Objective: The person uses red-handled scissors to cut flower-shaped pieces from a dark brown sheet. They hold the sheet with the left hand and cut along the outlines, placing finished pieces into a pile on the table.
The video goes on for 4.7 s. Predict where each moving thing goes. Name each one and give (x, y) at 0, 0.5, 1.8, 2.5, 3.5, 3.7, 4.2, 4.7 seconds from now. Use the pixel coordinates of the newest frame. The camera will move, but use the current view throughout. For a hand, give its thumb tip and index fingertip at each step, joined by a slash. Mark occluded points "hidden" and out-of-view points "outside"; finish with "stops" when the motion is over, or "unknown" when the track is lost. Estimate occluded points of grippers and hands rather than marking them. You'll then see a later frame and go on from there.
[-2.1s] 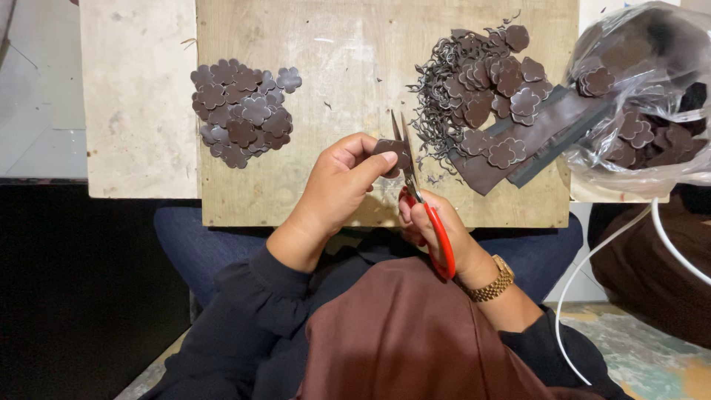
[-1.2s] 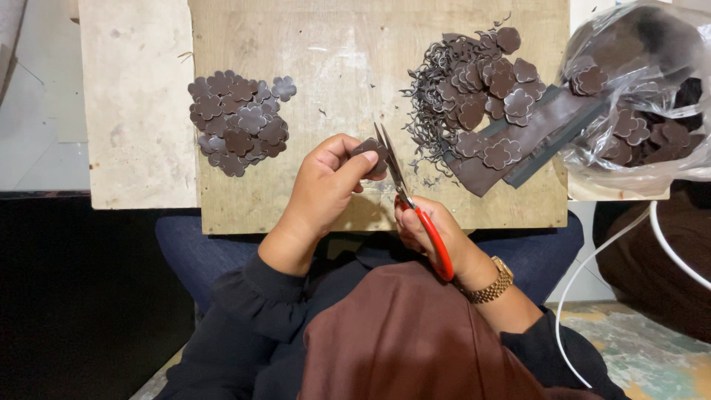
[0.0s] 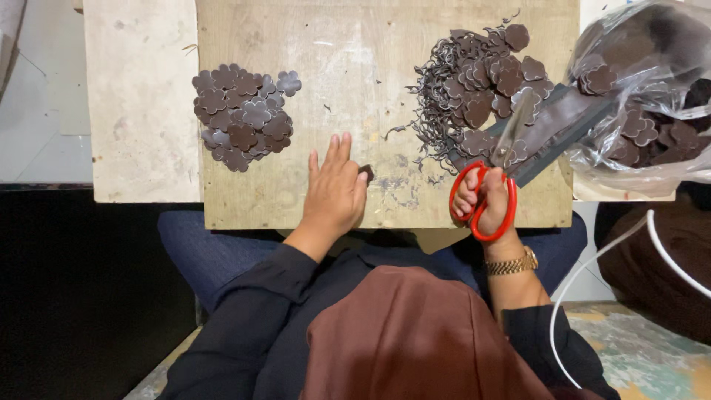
red-handled scissors: (494, 169) (496, 163) (499, 161) (500, 160) (499, 159) (503, 160) (493, 158) (459, 184)
brown leather flower piece: (364, 173) hidden hidden (394, 126) hidden hidden (425, 83) (418, 128)
pile of thin leather trimmings: (433, 107) (438, 104) (468, 129) (449, 122) (462, 136) (459, 131) (455, 126) (455, 126)
left hand: (363, 176)/(355, 174) (424, 161)/(417, 152) (488, 93)/(481, 85) (391, 129)/(384, 104) (521, 56)/(533, 47) (485, 50)/(496, 22) (419, 93)/(427, 86) (412, 134)/(415, 125)
right hand: (503, 166)/(473, 184) (486, 162)/(471, 179) (482, 164)/(470, 183) (481, 161)/(470, 181) (478, 160)/(468, 180) (481, 156)/(471, 179) (477, 152)/(467, 173) (433, 215)/(426, 202)

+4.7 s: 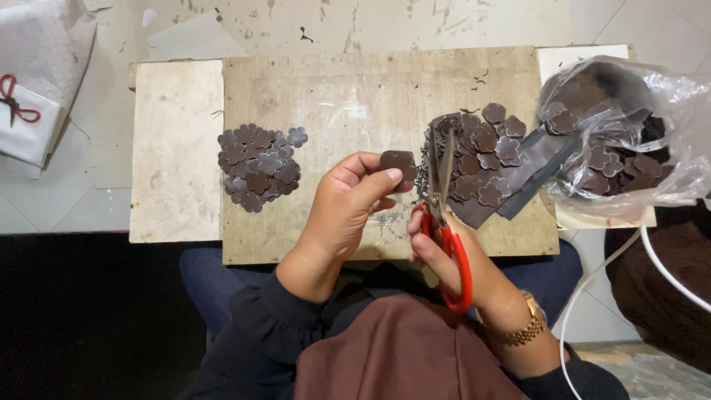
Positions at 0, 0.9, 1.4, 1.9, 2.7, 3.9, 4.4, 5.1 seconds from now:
red-handled scissors: (438, 213) (423, 218) (412, 222) (412, 223) (413, 218) (409, 222) stops
brown leather flower piece: (398, 168) (376, 167) (384, 172) (387, 174) (391, 172) (385, 178) stops
left hand: (392, 173)/(396, 166) (374, 173)/(370, 151) (385, 177)/(371, 147) (388, 181)/(372, 151) (391, 180)/(375, 149) (383, 183)/(366, 157) stops
right hand: (416, 240)/(412, 230) (399, 244)/(399, 229) (401, 245)/(389, 238) (410, 244)/(390, 236) (415, 232)/(398, 245) (417, 236)/(407, 254) stops

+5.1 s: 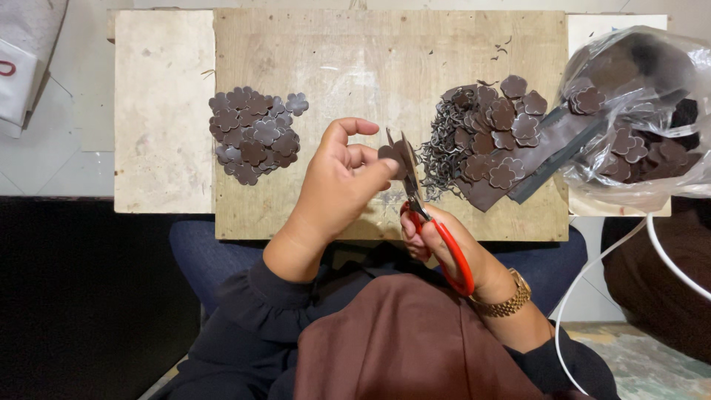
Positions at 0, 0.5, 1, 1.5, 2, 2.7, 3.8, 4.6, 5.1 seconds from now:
brown leather flower piece: (396, 160) (392, 164) (397, 169) (399, 170) (402, 173) (409, 173) (407, 176) (401, 173) (392, 172)
left hand: (389, 164)/(375, 131) (393, 172)/(375, 138) (398, 176)/(386, 169) (396, 172)/(389, 168) (398, 175)/(400, 170) (407, 175)/(406, 165) (405, 175)/(403, 171) (398, 169)/(398, 168) (392, 166)/(392, 165)
right hand: (425, 224)/(411, 236) (428, 227)/(408, 241) (431, 236)/(401, 234) (429, 234)/(395, 223) (436, 238)/(395, 219) (441, 235)/(399, 218) (432, 224)/(408, 228) (428, 222)/(414, 236) (425, 223)/(414, 238)

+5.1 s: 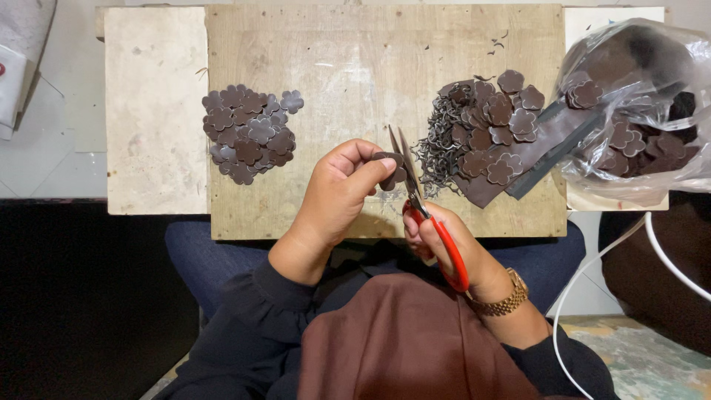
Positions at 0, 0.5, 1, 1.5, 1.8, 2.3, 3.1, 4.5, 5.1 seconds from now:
brown leather flower piece: (389, 170) (389, 172) (384, 172) (378, 161) (370, 156) (383, 164) stops
left hand: (389, 163)/(389, 163) (389, 165)/(390, 167) (385, 165)/(388, 165) (375, 159)/(377, 158) (374, 159)/(383, 133) (382, 169)/(370, 134) (387, 167)/(374, 136) (379, 171)/(364, 143) (381, 170)/(365, 147)
right hand: (423, 221)/(412, 236) (424, 224)/(411, 235) (421, 225)/(414, 237) (422, 216)/(416, 232) (409, 220)/(407, 223) (419, 229)/(393, 232) (419, 223)/(403, 236) (414, 233)/(402, 242) (417, 228)/(403, 242)

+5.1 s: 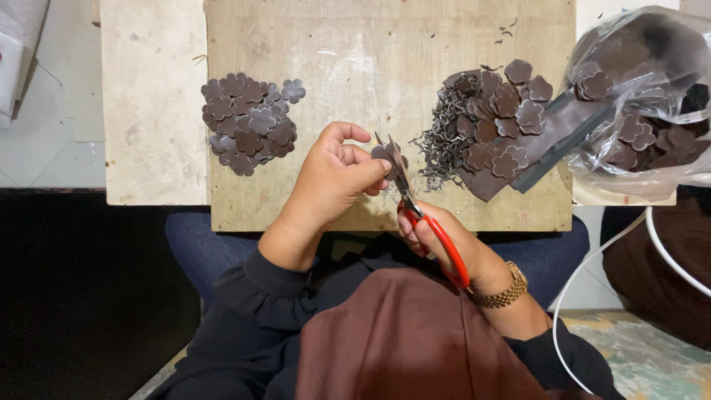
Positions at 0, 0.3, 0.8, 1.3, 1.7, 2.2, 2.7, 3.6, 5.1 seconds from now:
brown leather flower piece: (389, 160) (390, 161) (392, 165) (393, 164) (400, 167) (398, 169) (403, 171) (409, 168) (391, 169)
left hand: (384, 162)/(368, 138) (386, 164)/(375, 145) (392, 168)/(387, 161) (393, 167)/(387, 160) (398, 168)/(393, 167) (398, 172)/(397, 166) (398, 165)/(395, 161) (403, 162)/(400, 158) (389, 157)/(391, 157)
right hand: (421, 222)/(406, 235) (421, 223)/(402, 233) (424, 221)/(401, 231) (427, 220)/(406, 232) (430, 222)/(397, 225) (432, 218)/(397, 223) (433, 219)/(392, 210) (421, 214)/(402, 217) (419, 216)/(413, 233)

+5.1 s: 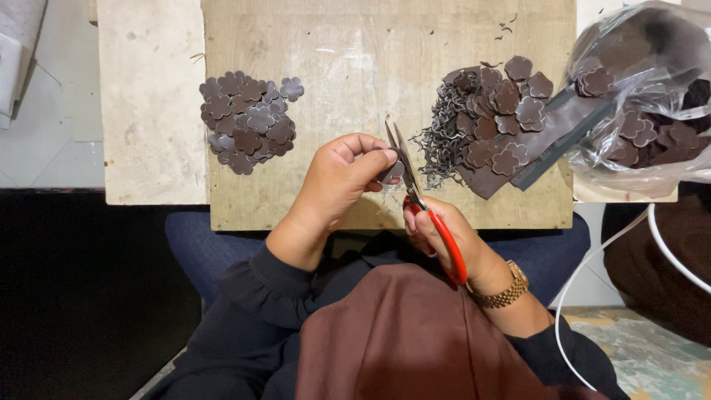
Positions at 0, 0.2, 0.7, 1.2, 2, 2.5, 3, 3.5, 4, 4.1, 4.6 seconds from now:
red-handled scissors: (417, 197) (417, 197) (422, 198) (437, 194) (451, 189) (473, 178) (532, 176) (534, 176) (531, 176) (531, 171) (490, 161)
brown leather flower piece: (390, 167) (388, 164) (392, 158) (410, 149) (395, 140) hidden hidden hidden hidden hidden hidden
brown leather flower piece: hidden hidden hidden hidden hidden hidden hidden hidden (468, 128) (463, 122) (445, 138)
pile of thin leather trimmings: (441, 131) (441, 131) (441, 131) (441, 131) (441, 131) (441, 131) (441, 131) (464, 134) (495, 134) stops
left hand: (388, 155)/(390, 154) (389, 153)/(391, 153) (394, 147)/(394, 151) (415, 141)/(413, 144) (394, 140)/(400, 134) (270, 119)/(214, 86) (432, 171)/(382, 108) (484, 165)/(483, 130) (461, 128)/(461, 114) (451, 121)/(453, 103) (433, 134)/(433, 123)
right hand: (419, 214)/(413, 231) (419, 213)/(414, 231) (422, 211)/(420, 231) (438, 209)/(431, 230) (448, 200)/(438, 218) (469, 187)/(458, 202) (542, 169)/(505, 183) (532, 170)/(503, 181) (526, 169)/(502, 181) (520, 165)/(499, 180) (453, 187)/(477, 159)

